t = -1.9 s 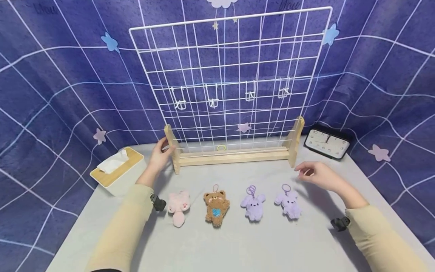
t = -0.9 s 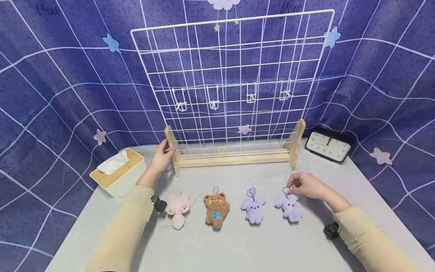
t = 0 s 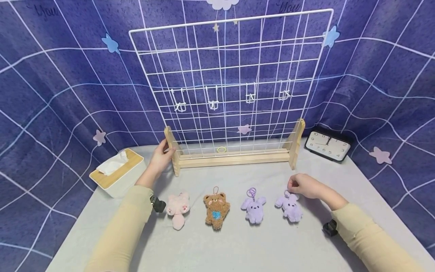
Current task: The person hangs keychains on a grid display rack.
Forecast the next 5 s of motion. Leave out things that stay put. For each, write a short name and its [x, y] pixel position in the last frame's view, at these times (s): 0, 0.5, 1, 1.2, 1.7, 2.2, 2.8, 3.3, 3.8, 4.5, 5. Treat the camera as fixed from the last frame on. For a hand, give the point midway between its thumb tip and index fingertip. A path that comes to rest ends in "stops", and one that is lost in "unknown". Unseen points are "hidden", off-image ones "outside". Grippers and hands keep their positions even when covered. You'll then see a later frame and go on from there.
purple plush bunny keychain: [290, 207] [291, 208] [291, 208] [291, 208] [292, 195] [296, 178] [295, 156] [292, 133] [291, 125] [286, 120] [284, 120]
right hand: [284, 191] [288, 190] [286, 187] [288, 184] [291, 172] [295, 154] [293, 132] [292, 106] [291, 97] [288, 93] [286, 92]

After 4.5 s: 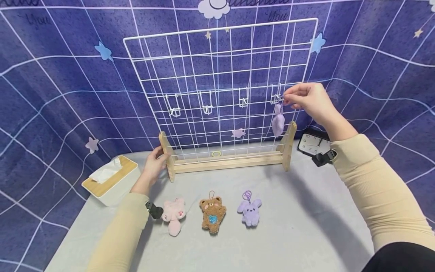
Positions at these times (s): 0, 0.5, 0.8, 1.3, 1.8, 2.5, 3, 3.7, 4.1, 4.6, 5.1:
right hand: [279, 97] [277, 96] [276, 96] [275, 96] [280, 101] [284, 127] [275, 146] [256, 167] [249, 182] [246, 191] [246, 193]

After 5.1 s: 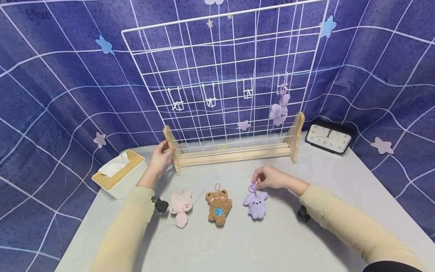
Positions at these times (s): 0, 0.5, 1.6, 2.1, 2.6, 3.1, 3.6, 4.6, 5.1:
purple plush bunny keychain: [256, 205] [256, 205] [256, 205] [256, 201] [254, 190] [251, 179] [250, 166] [249, 143] [249, 130]
right hand: [251, 186] [254, 187] [251, 182] [250, 178] [250, 169] [247, 162] [244, 150] [247, 119] [248, 102]

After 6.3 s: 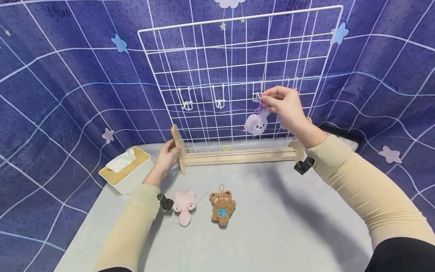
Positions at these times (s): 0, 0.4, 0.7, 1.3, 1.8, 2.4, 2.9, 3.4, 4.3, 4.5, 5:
right hand: [257, 97] [256, 97] [256, 97] [256, 97] [258, 97] [259, 104] [251, 121] [245, 136] [227, 166] [225, 169] [220, 177]

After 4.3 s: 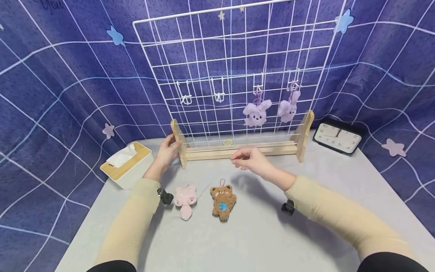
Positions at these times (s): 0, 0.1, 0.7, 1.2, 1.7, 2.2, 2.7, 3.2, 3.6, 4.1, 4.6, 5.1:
brown plush bear keychain: [223, 202] [223, 202] [223, 202] [224, 201] [223, 201] [223, 201] [223, 201] [224, 201] [226, 197] [225, 186] [222, 171] [220, 161]
right hand: [227, 161] [225, 164] [220, 172] [217, 178] [218, 180] [218, 180] [216, 175] [215, 172] [215, 167] [214, 158] [214, 151] [211, 139]

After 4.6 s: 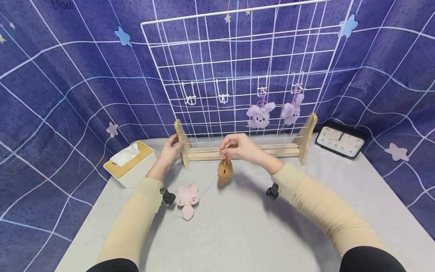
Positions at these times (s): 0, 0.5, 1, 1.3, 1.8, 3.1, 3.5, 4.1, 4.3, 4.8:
brown plush bear keychain: [225, 172] [223, 161] [222, 151] [223, 142] [224, 134] [225, 123] stops
right hand: [217, 151] [215, 140] [214, 125] [215, 116] [217, 104] [216, 94] [217, 94] [217, 93] [218, 93] [223, 98]

